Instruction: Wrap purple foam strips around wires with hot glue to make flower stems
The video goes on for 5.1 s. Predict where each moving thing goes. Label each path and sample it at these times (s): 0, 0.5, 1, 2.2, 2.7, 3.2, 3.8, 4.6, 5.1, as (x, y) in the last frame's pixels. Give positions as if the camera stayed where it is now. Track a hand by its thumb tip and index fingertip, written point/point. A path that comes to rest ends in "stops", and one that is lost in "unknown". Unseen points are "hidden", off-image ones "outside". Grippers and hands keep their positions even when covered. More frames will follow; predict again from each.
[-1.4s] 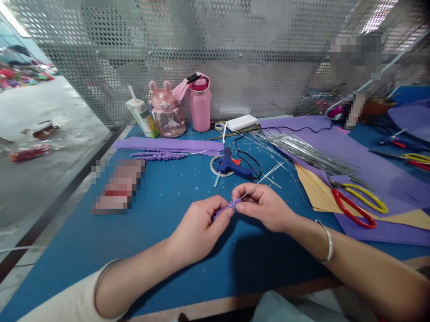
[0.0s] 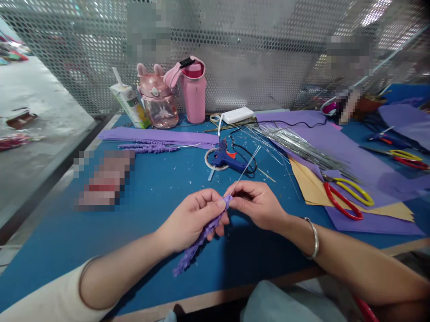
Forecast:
purple foam flower stem on wire: (207, 231) (221, 206) (204, 223) (252, 163) (247, 172) (235, 174) (219, 179) (225, 213) (206, 209)
left hand: (230, 201)/(223, 212) (231, 207)/(226, 217) (228, 198)/(228, 203) (228, 199)/(238, 210) (231, 213)/(238, 226) (236, 211)/(239, 226) (219, 186)/(223, 182) (230, 220)/(232, 201) (197, 164)/(213, 158)
right hand: (226, 202)/(226, 199) (227, 203)/(224, 201) (259, 193)/(257, 191) (241, 184)/(234, 189) (233, 195)/(234, 199) (230, 193)/(236, 201) (221, 197)/(226, 199) (224, 206)/(224, 213) (226, 169)/(226, 157)

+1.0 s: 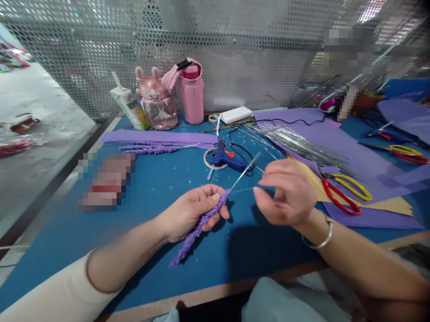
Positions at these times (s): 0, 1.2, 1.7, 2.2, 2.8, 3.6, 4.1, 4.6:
blue hot glue gun: (226, 158) (226, 158) (226, 158) (226, 158) (226, 158) (226, 158) (220, 157) (248, 141)
purple foam flower stem on wire: (204, 221) (249, 161) (245, 171) (233, 172) (218, 178) (224, 211) (206, 208) (206, 208)
left hand: (225, 195)/(227, 200) (226, 196)/(236, 207) (229, 209)/(236, 222) (234, 208)/(238, 223) (217, 184)/(221, 180) (228, 216)/(230, 198) (196, 164)/(211, 158) (207, 166)/(213, 167)
right hand: (255, 189)/(253, 188) (238, 181)/(231, 186) (230, 192)/(232, 197) (227, 190)/(234, 198) (219, 195)/(224, 197) (223, 204)/(223, 210) (225, 168)/(224, 156) (251, 150)/(245, 141)

